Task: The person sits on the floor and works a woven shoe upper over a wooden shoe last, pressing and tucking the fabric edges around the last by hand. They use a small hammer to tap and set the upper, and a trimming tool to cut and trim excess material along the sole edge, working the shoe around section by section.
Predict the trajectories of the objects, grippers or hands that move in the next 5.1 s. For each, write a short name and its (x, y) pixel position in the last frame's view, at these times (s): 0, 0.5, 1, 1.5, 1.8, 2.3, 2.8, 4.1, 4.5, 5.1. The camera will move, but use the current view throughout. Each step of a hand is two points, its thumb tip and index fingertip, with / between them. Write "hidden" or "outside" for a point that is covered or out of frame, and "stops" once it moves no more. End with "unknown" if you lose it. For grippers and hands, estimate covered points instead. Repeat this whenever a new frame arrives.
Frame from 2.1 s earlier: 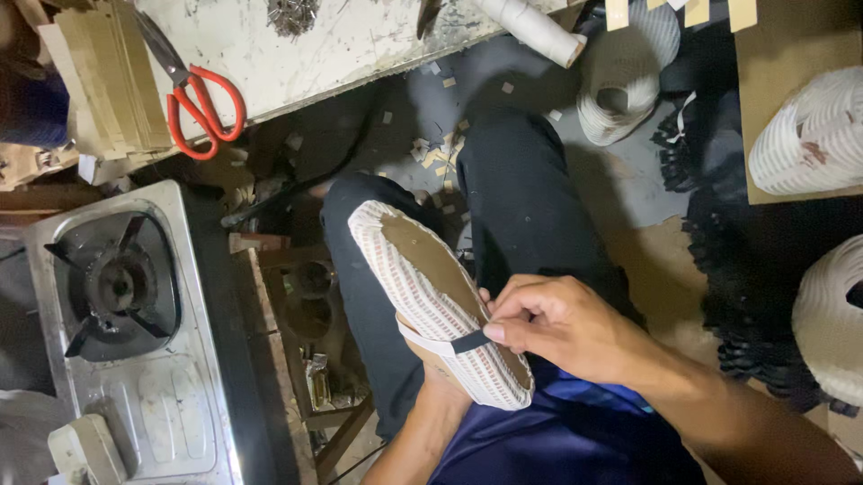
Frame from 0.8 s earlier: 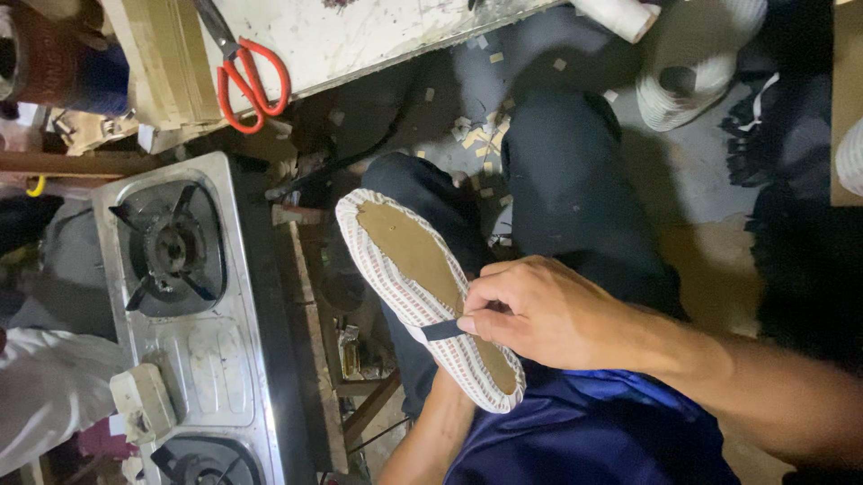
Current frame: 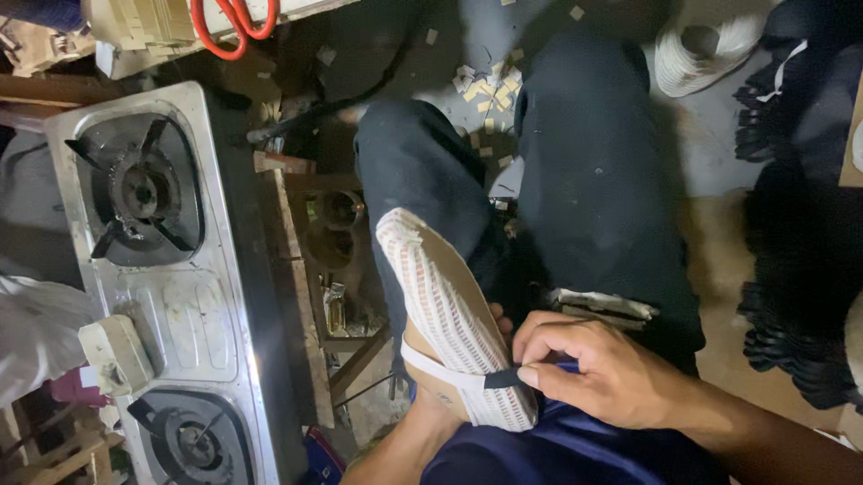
white woven shoe with strap on a last: (452, 323) (459, 328) (518, 234) (603, 214) (613, 212) (648, 205) (508, 176) (534, 187) (536, 186) (515, 155)
left hand: (443, 309)/(473, 302) (452, 320)/(485, 314) (454, 275)/(466, 277) (540, 263)/(550, 257) (540, 261)/(543, 269) (553, 295)/(564, 234) (462, 240)/(438, 177) (490, 259)/(458, 185) (486, 257)/(456, 184) (469, 225)/(437, 162)
right hand: (528, 375)/(537, 376) (525, 382)/(531, 376) (562, 288)/(562, 268) (619, 255)/(590, 220) (627, 265)/(594, 225) (602, 286)/(584, 236) (485, 260)/(470, 230) (474, 241)/(468, 234) (476, 238)/(470, 215) (536, 29)/outside

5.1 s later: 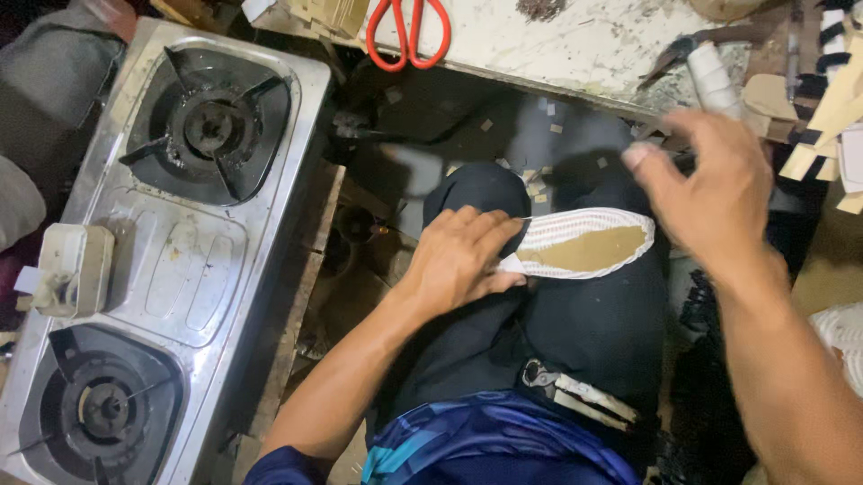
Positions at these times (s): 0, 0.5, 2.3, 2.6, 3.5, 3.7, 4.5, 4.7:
hammer with white wrapped handle: (715, 84) (811, 217) (607, 255) (613, 302) (610, 298) (609, 298) (700, 278) (748, 287)
tan cardboard strip: hidden hidden hidden hidden hidden hidden (567, 300) (601, 291)
tan cardboard strip: hidden hidden hidden hidden hidden hidden (557, 296) (530, 260)
left hand: (518, 284)/(519, 222) (525, 274)/(521, 189) (684, 323)/(730, 287) (381, 35)/(379, 18) outside outside (482, 295)/(478, 285) (448, 270)/(445, 261)
right hand: (633, 164)/(664, 131) (730, 249)/(742, 223) (603, 320)/(607, 314) (597, 322)/(604, 307) (591, 319)/(603, 295) (592, 320)/(604, 292) (647, 312)/(654, 285) (673, 307)/(697, 287)

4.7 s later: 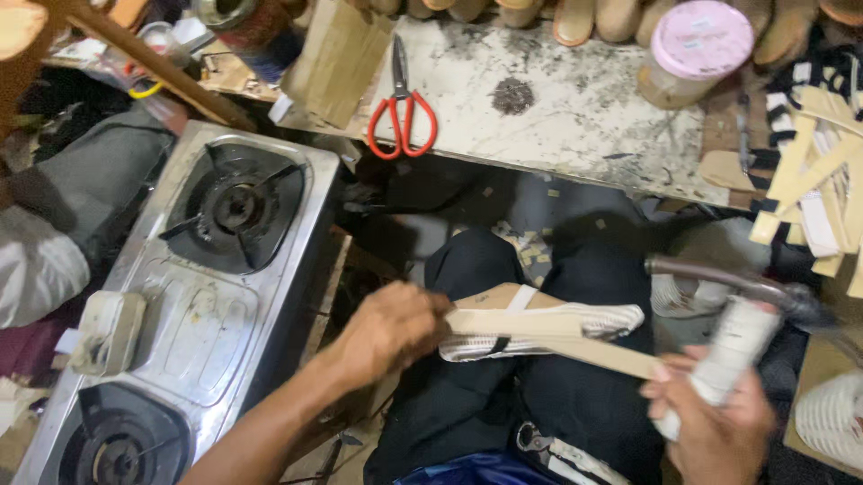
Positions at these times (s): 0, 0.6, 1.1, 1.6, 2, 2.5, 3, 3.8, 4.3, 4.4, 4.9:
white woven shoe with strap on a last: (537, 323) (537, 323) (547, 300) (547, 300) (546, 295) (539, 294) (554, 293) (544, 301) (519, 253) (532, 263) (507, 289)
hammer with white wrapped handle: (731, 350) (742, 359) (675, 286) (663, 283) (672, 449) (668, 365) (732, 357) (663, 162) (657, 174) stops
tan cardboard strip: (593, 353) (595, 349) (551, 305) (550, 305) (545, 298) (531, 296) (550, 293) (550, 305) hidden hidden hidden
tan cardboard strip: (512, 323) (313, 70) stops
left hand: (436, 333)/(431, 324) (450, 366)/(467, 298) (469, 280)/(484, 266) (491, 297)/(486, 269) (487, 289)/(482, 264) (481, 289)/(477, 266) (467, 273)/(482, 264) (487, 302)/(483, 277) (476, 295)/(515, 296) (502, 303)/(528, 299) (461, 244)/(486, 239)
right hand: (664, 370)/(687, 349) (679, 368)/(707, 354) (631, 312)/(648, 291) (621, 305)/(640, 288) (612, 392)/(621, 377) (635, 390)/(659, 366) (633, 377)/(653, 331) (666, 197)/(685, 167) (547, 355)/(577, 263) (538, 361)/(571, 278) (528, 383)/(557, 336)

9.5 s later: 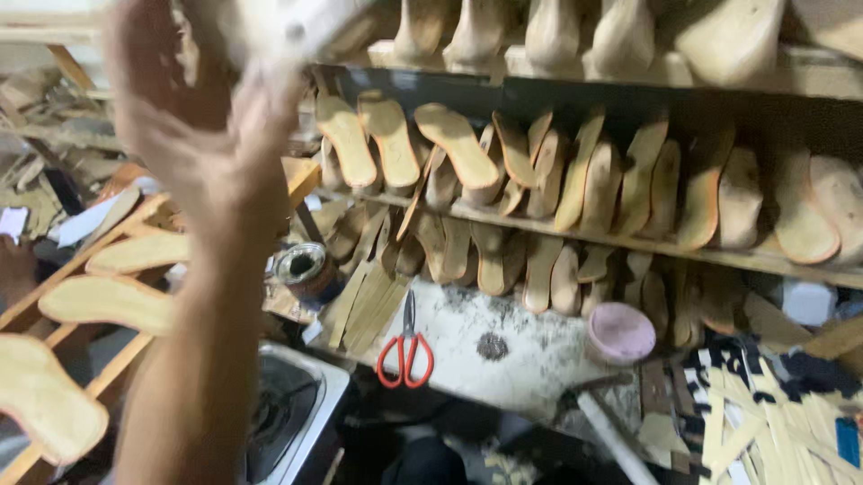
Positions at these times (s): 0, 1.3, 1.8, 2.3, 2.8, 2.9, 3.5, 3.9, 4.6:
wooden shoe last with insole: (276, 27) outside outside outside outside outside outside outside outside
left hand: (238, 62)/outside outside outside/(388, 479) outside/(444, 460) outside/(425, 477) outside/(419, 481) outside outside outside
right hand: (519, 454)/(546, 410) outside outside outside outside outside outside outside outside

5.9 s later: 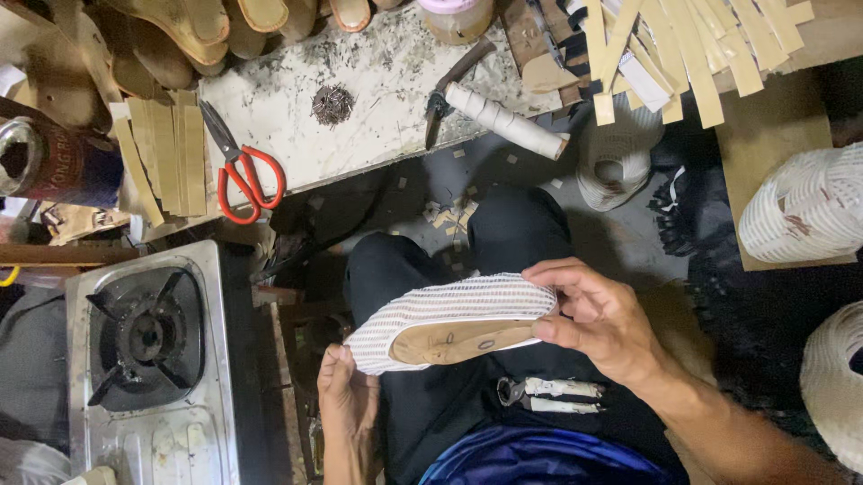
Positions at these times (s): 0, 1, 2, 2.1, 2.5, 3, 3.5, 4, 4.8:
wooden shoe last with insole: (452, 330) (442, 365) (478, 292) (482, 290) (504, 287) (539, 233) (516, 258) (470, 338) (417, 305)
white woven shoe upper: (448, 318) (448, 349) (472, 291) (477, 290) (494, 292) (543, 217) (519, 249) (465, 331) (409, 304)
left hand: (342, 352)/(349, 354) (334, 347)/(348, 338) (367, 329)/(375, 331) (374, 320)/(383, 326) (402, 337)/(408, 342) (404, 334)/(418, 321) (417, 284)/(423, 259) (439, 281)/(446, 263) (342, 254)/(354, 240)
right hand: (542, 330)/(533, 286) (562, 356)/(543, 347) (596, 259)/(588, 248) (592, 253)/(584, 240) (492, 351)/(499, 325) (542, 230)/(545, 185) (519, 210)/(504, 182) (461, 297)/(454, 268) (535, 388)/(537, 312)

